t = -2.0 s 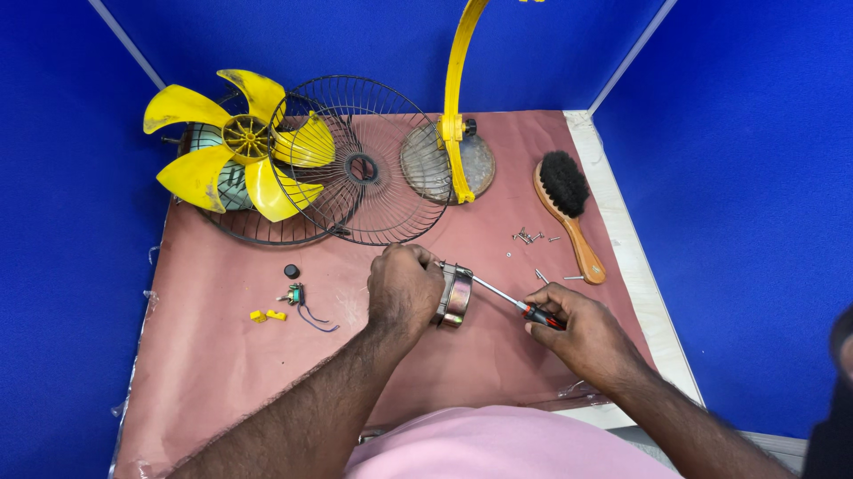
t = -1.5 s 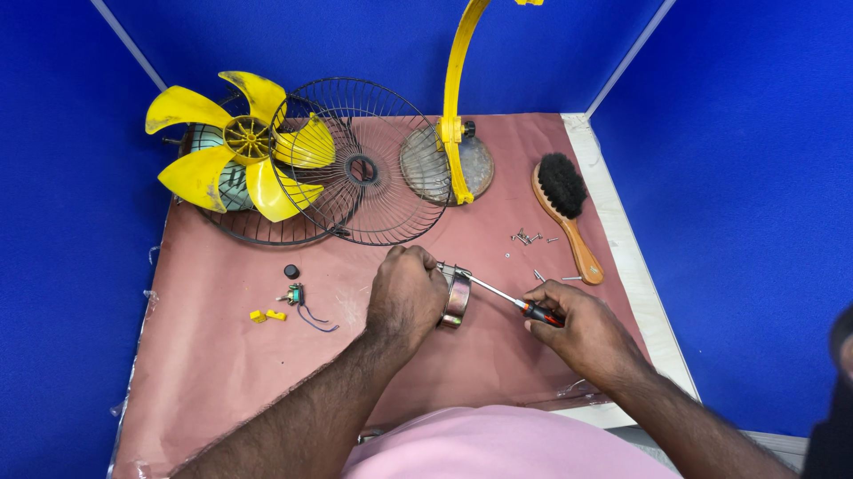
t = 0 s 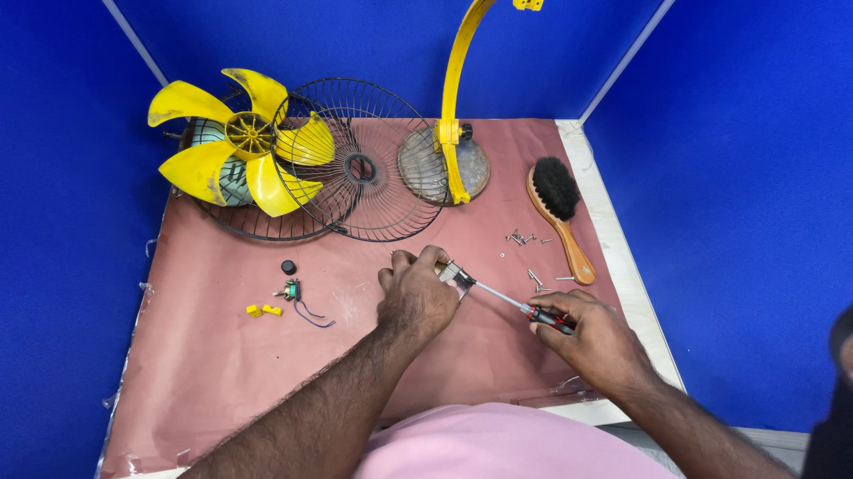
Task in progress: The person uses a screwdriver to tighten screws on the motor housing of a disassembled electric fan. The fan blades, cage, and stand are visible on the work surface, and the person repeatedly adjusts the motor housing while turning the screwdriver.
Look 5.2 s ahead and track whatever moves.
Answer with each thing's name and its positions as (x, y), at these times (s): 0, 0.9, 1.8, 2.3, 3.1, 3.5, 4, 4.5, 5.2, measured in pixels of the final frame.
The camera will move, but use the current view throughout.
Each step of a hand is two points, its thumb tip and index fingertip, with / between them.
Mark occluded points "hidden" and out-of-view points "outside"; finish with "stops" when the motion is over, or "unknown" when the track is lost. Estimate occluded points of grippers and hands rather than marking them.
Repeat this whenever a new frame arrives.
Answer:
silver metal fan motor: (450, 279) (464, 247) (420, 254) (421, 242) (424, 208) (420, 208) (421, 219) (424, 225) (429, 223)
screwdriver with red and black handle: (528, 310) (571, 288) (539, 296) (540, 290) (569, 236) (569, 228) (553, 241) (554, 263) (559, 268)
left hand: (451, 291)/(442, 262) (470, 284)/(450, 212) (427, 295)/(399, 205) (426, 281)/(398, 191) (440, 244)/(396, 172) (436, 243)/(390, 168) (444, 253)/(393, 176) (435, 257)/(395, 182) (442, 257)/(403, 186)
right hand: (531, 327)/(534, 306) (582, 317)/(595, 293) (555, 316)/(556, 317) (575, 286)/(547, 322) (580, 271)/(583, 232) (581, 259)/(582, 215) (566, 271)/(573, 239) (588, 269)/(575, 287) (577, 296)/(573, 288)

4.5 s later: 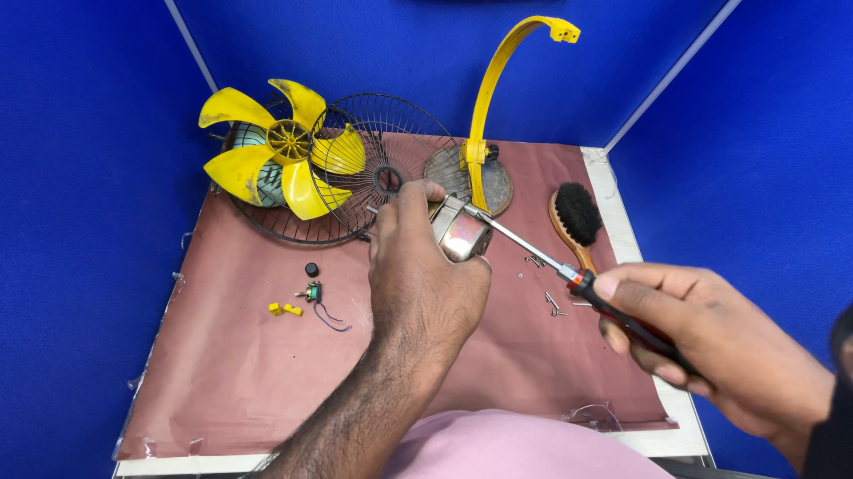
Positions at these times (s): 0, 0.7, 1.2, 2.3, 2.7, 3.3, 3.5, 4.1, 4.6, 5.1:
left hand: (466, 263)/(433, 189) (472, 264)/(440, 193) (482, 271)/(449, 192) (469, 265)/(435, 189) stops
right hand: (613, 287)/(597, 305) (598, 314)/(594, 308) (604, 322)/(609, 291) (597, 302)/(602, 263) (612, 296)/(583, 337) (587, 318)/(589, 304) (586, 316)/(594, 295) (591, 312)/(595, 288) (615, 288)/(584, 327) (586, 322)/(596, 300)

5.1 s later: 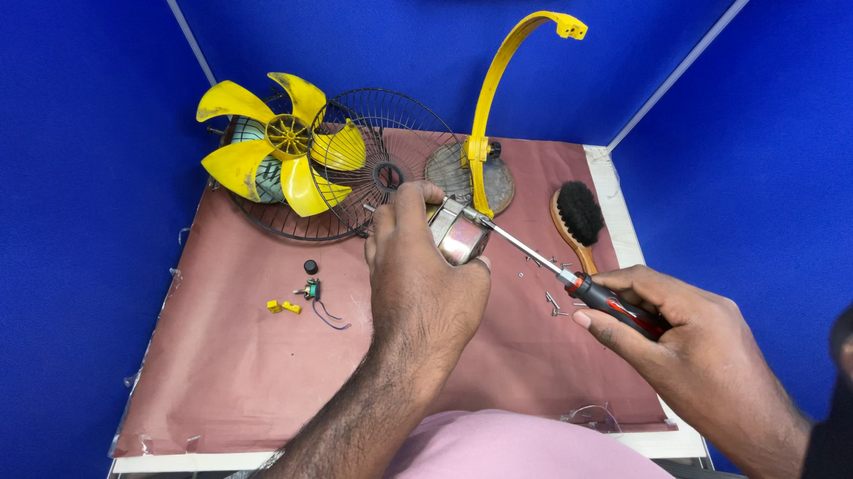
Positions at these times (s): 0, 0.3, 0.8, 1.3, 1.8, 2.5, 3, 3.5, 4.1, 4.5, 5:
silver metal fan motor: (456, 233) (456, 234) (454, 232) (456, 234) (459, 233) (464, 233) (459, 232) (457, 236) (453, 247) (460, 252) (458, 255)
screwdriver with red and black handle: (576, 283) (574, 278) (568, 290) (572, 294) (580, 281) (581, 293) (575, 298) (574, 286) (578, 293) (580, 314) (576, 306)
left hand: (469, 265)/(434, 192) (466, 265)/(434, 193) (461, 267)/(432, 189) (465, 266)/(437, 198) (472, 258)/(439, 198) (471, 267)/(445, 197) (473, 258)/(439, 197) (473, 263)/(434, 201) (466, 276)/(434, 208) (467, 287)/(442, 217) (468, 285)/(438, 211)
right hand: (586, 323)/(596, 301) (587, 313)/(596, 282) (589, 295)/(580, 330) (582, 318)/(584, 327) (585, 314)/(605, 296) (627, 294)/(607, 342) (606, 299)/(594, 345) (580, 318)/(594, 291) (592, 326)/(594, 306) (620, 309)/(582, 358) (593, 345)/(602, 321)

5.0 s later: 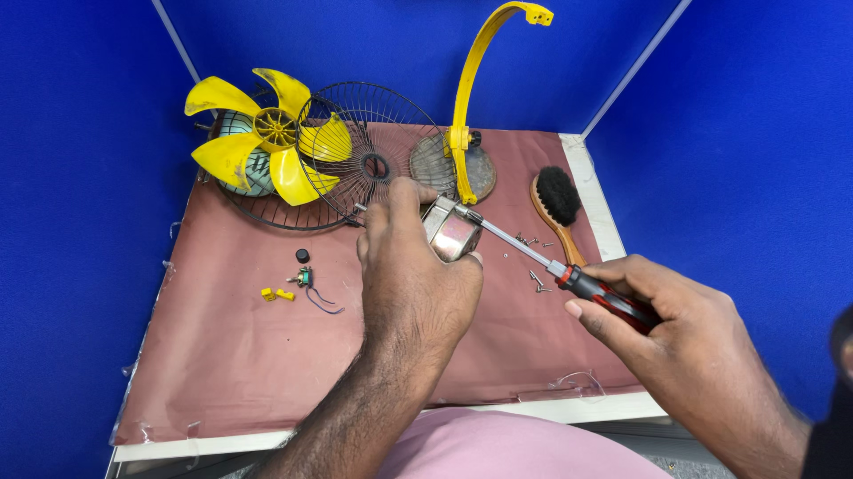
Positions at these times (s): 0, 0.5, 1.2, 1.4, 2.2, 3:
silver metal fan motor: (449, 230) (452, 228) (448, 227) (444, 222) (446, 207) (450, 205)
screwdriver with red and black handle: (565, 275) (564, 282) (566, 271) (564, 260) (560, 260) (557, 258)
left hand: (461, 259)/(429, 189) (460, 257)/(433, 191) (463, 261)/(429, 192) (458, 256)/(424, 185) (459, 232)/(430, 172) (457, 237)/(433, 177)
right hand: (583, 311)/(590, 289) (595, 288)/(581, 316) (577, 303)/(592, 281) (577, 290)/(588, 262) (600, 257)/(579, 299) (576, 270)/(573, 285)

